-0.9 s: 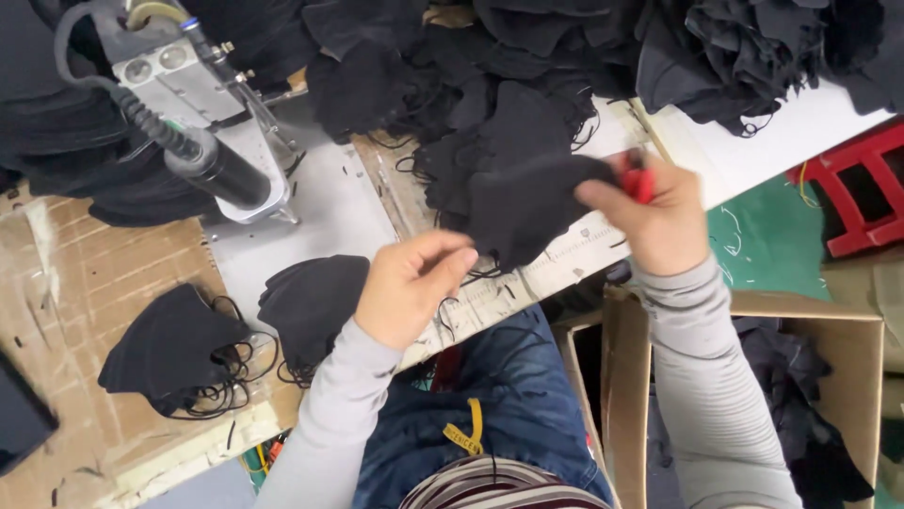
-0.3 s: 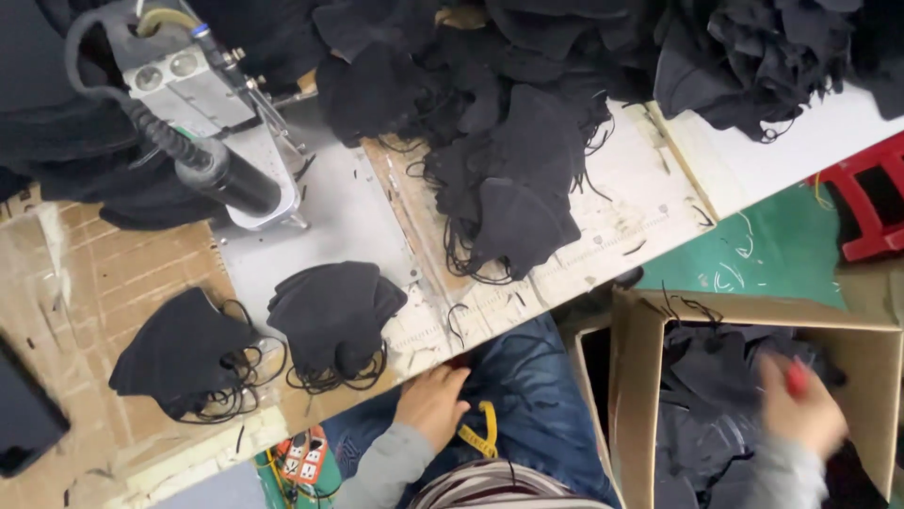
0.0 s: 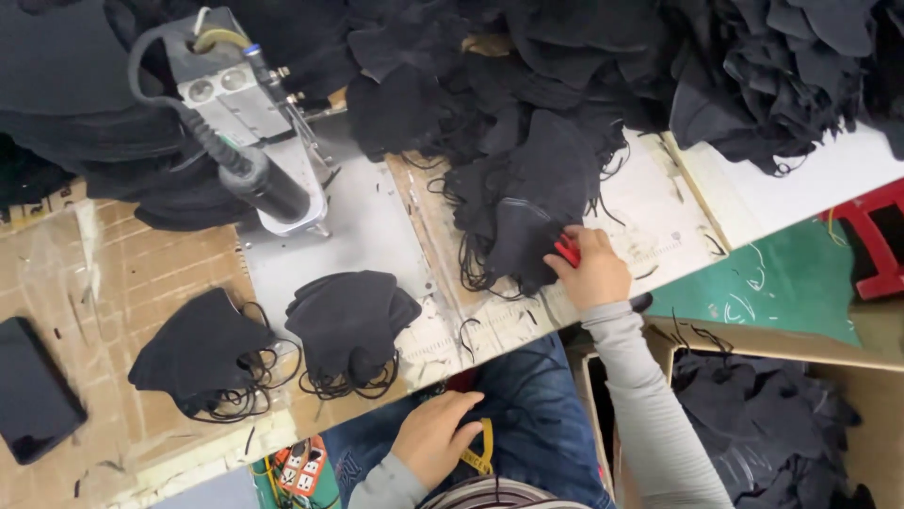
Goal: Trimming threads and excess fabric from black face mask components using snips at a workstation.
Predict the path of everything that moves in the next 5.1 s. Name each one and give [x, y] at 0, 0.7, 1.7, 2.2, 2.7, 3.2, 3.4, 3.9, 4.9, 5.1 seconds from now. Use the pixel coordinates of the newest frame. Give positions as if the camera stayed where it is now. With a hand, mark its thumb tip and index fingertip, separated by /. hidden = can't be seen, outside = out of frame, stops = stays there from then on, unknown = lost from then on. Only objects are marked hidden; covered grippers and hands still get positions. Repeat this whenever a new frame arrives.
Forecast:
red-handled snips: [564, 249] [574, 246] [577, 367] [704, 374] [729, 345] [601, 240] [615, 241] [544, 326] [594, 234] [613, 242]
black face mask: [528, 242] [531, 240] [508, 382] [637, 358] hidden hidden hidden hidden hidden hidden
black face mask: hidden hidden [531, 239] [531, 239] [531, 239] [539, 240] [531, 262] [504, 260] [346, 319] [346, 319]
black face mask: hidden hidden hidden hidden hidden hidden hidden hidden [547, 225] [542, 243]
left hand: [478, 429]/[479, 397] [442, 354]/[446, 344] [489, 375]/[486, 349] [507, 424]/[518, 436] [494, 451]/[498, 397] [453, 320]/[438, 282] [502, 294]/[495, 270] [509, 296]/[504, 294] [347, 330]/[313, 306] [432, 309]/[405, 270]
right hand: [551, 256]/[573, 229] [553, 263]/[583, 245] [552, 366]/[554, 352] [674, 367]/[685, 360] [716, 340]/[726, 341] [579, 254]/[594, 256] [589, 256]/[595, 257] [542, 341]/[545, 306] [576, 249]/[599, 241] [587, 262]/[599, 257]

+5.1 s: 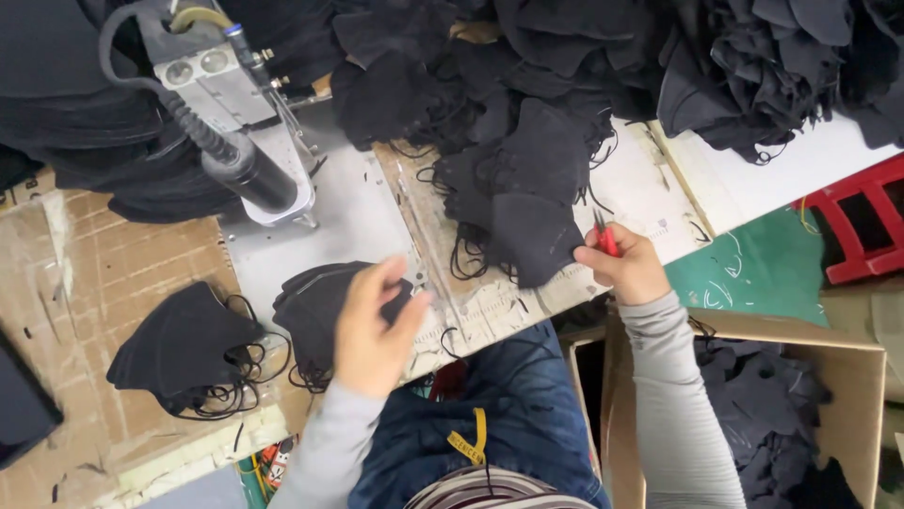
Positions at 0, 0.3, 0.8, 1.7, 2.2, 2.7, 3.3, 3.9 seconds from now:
red-handled snips: [605, 236] [615, 243] [580, 316] [512, 323] [508, 320] [508, 327] [565, 331] [551, 308]
black face mask: [534, 238] [523, 268] [520, 252] [526, 258] [524, 256] [528, 260] [490, 257] [489, 240]
left hand: [426, 301]/[399, 261] [497, 288]/[501, 276] [484, 271]/[488, 258] [490, 280]/[490, 265] [490, 283]/[489, 266] [497, 288]/[494, 268] [461, 278]/[461, 242] [459, 264]/[464, 234]
right hand: [578, 256]/[590, 251] [585, 264]/[593, 257] [581, 333]/[566, 305] [513, 339]/[514, 303] [512, 339]/[516, 303] [513, 346]/[518, 310] [569, 343]/[566, 306] [540, 318]/[528, 309]

